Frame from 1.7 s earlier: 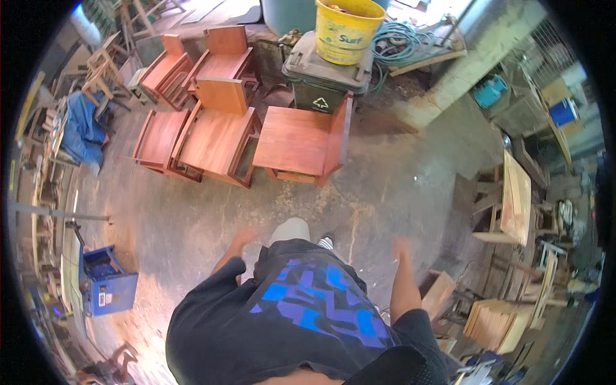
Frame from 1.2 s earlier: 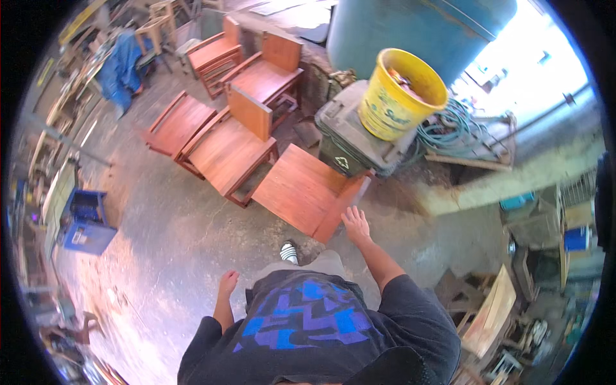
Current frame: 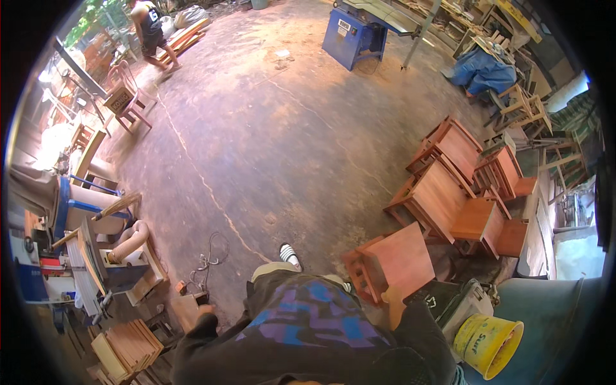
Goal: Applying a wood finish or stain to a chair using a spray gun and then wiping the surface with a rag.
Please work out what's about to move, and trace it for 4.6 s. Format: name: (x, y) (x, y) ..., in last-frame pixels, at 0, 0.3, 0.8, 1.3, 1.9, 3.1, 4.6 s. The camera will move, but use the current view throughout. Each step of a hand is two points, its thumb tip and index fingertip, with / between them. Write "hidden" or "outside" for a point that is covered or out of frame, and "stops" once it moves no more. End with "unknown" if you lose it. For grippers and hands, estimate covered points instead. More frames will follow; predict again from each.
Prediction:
reddish wooden chair: (393, 267) (382, 259) (355, 218) (337, 182) (317, 130) (257, 76) (263, 74)
left hand: (222, 314)/(221, 310) (166, 211)/(164, 210) (166, 197)/(164, 199) (172, 194)/(171, 197) (185, 119)/(182, 125) (260, 66)/(253, 66) (260, 57)/(253, 63)
right hand: (388, 296)/(393, 291) (362, 262)/(367, 257) (339, 191)/(344, 195) (326, 144)/(331, 149) (298, 87)/(305, 92) (270, 55)/(273, 57) (273, 49)/(279, 52)

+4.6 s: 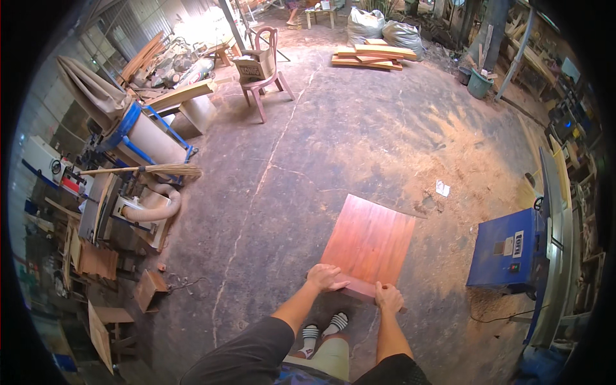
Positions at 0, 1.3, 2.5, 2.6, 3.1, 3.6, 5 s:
reddish wooden chair: (369, 250) (367, 249) (368, 250) (367, 249) (366, 249) (369, 255) (364, 305)
left hand: (347, 282)/(334, 275) (347, 280)/(335, 274) (346, 278)/(334, 275) (345, 278)/(334, 275) (344, 278)/(334, 276) (343, 279)/(337, 271) outside
right hand: (381, 284)/(386, 288) (382, 285)/(387, 288) (385, 284)/(388, 287) (386, 284)/(389, 287) (385, 285)/(387, 287) (384, 286)/(387, 288) (398, 334)/(398, 329)

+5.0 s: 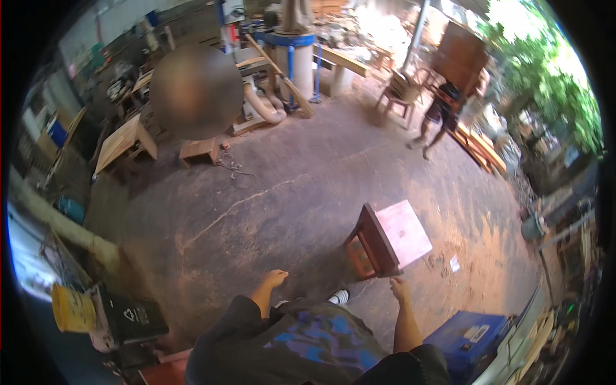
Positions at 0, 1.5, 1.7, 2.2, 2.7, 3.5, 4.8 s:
reddish wooden chair with holes in the backrest: hidden (376, 238) (376, 236) (439, 183) (489, 132) (484, 92) (465, 58)
left hand: (287, 272)/(285, 275) (336, 261)/(328, 266) (335, 255)/(331, 264) (393, 169)/(394, 173) (454, 104)/(457, 110) (461, 76)/(463, 82) (451, 50)/(452, 53)
right hand: (391, 280)/(390, 279) (409, 222)/(406, 229) (402, 218)/(394, 224) (478, 191)/(468, 195) unknown

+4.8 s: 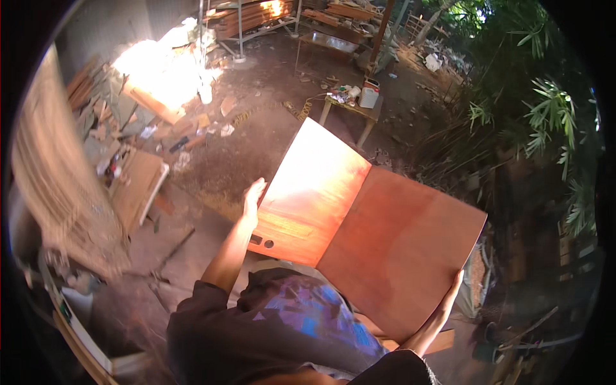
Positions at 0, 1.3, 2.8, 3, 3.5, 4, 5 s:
reddish wooden chair with holes in the backrest: (364, 226) (274, 36) (319, 15) (323, 18) (334, 24) stops
left hand: (262, 178)/(275, 182) (208, 47)/(206, 51) outside outside outside outside (316, 16)/(318, 18)
right hand: (462, 257)/(447, 245) (289, 37)/(283, 42) (319, 14)/(321, 15) (321, 14)/(323, 15) (325, 16)/(327, 16) (330, 19)/(332, 19) (332, 19)/(331, 20)

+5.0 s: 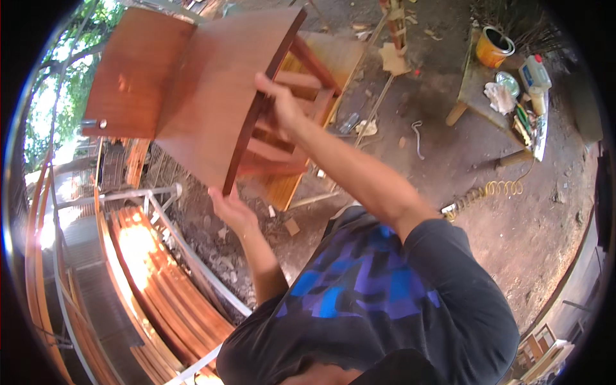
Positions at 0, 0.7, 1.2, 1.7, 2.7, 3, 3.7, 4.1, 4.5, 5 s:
reddish wooden chair with holes in the backrest: (217, 96) (209, 88) (249, 64) (229, 89) (202, 95) stops
stained white rag: (499, 97) (499, 97) (501, 92) (497, 73) (209, 30) (196, 144) (186, 52) (185, 67) (164, 138) (219, 129)
left hand: (207, 188)/(212, 171) (247, 124)/(255, 115) (315, 67)/(316, 65) (212, 176)/(213, 172) (369, 284)/(371, 283) (336, 261)/(344, 258) (326, 293)/(330, 293) (296, 278)/(303, 278) (276, 238)/(281, 237) (289, 255)/(293, 257)
right hand: (257, 74)/(242, 84) (351, 89)/(335, 95) (498, 99)/(501, 100) (500, 71)/(496, 68) (202, 41)/(199, 33) (200, 156)/(180, 152) (179, 68)/(187, 56) (169, 85)/(178, 72) (164, 151)/(157, 138) (217, 143)/(204, 127)

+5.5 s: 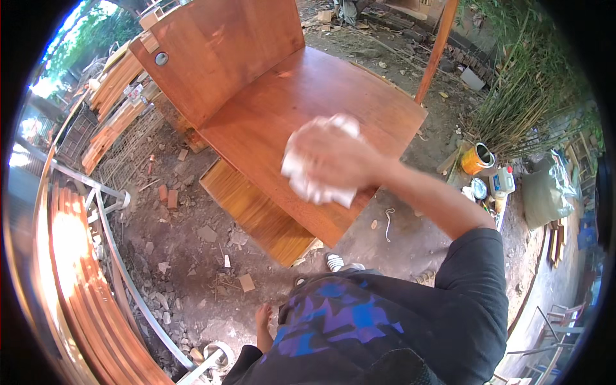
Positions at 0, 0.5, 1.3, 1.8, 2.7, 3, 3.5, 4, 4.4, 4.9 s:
stained white rag: (321, 159) (300, 65) (232, 131) (235, 265) (226, 288) (176, 181) (212, 266) (186, 201) (217, 113) (213, 31)
left hand: (268, 302)/(271, 304) (261, 298)/(263, 297) (275, 273)/(274, 270) (236, 284)/(250, 273) (193, 313)/(204, 295) (193, 322)/(200, 305) (209, 288)/(217, 279) (166, 220)/(171, 191) (221, 131)/(225, 112) (223, 50)/(226, 34)
right hand: (309, 166)/(297, 151) (281, 61)/(289, 50) (214, 152)/(209, 132) (225, 260)/(227, 260) (215, 280)/(218, 274) (191, 217)/(181, 218) (221, 274)/(227, 269) (255, 295)/(248, 276) (312, 193)/(302, 174) (309, 197)/(296, 175)

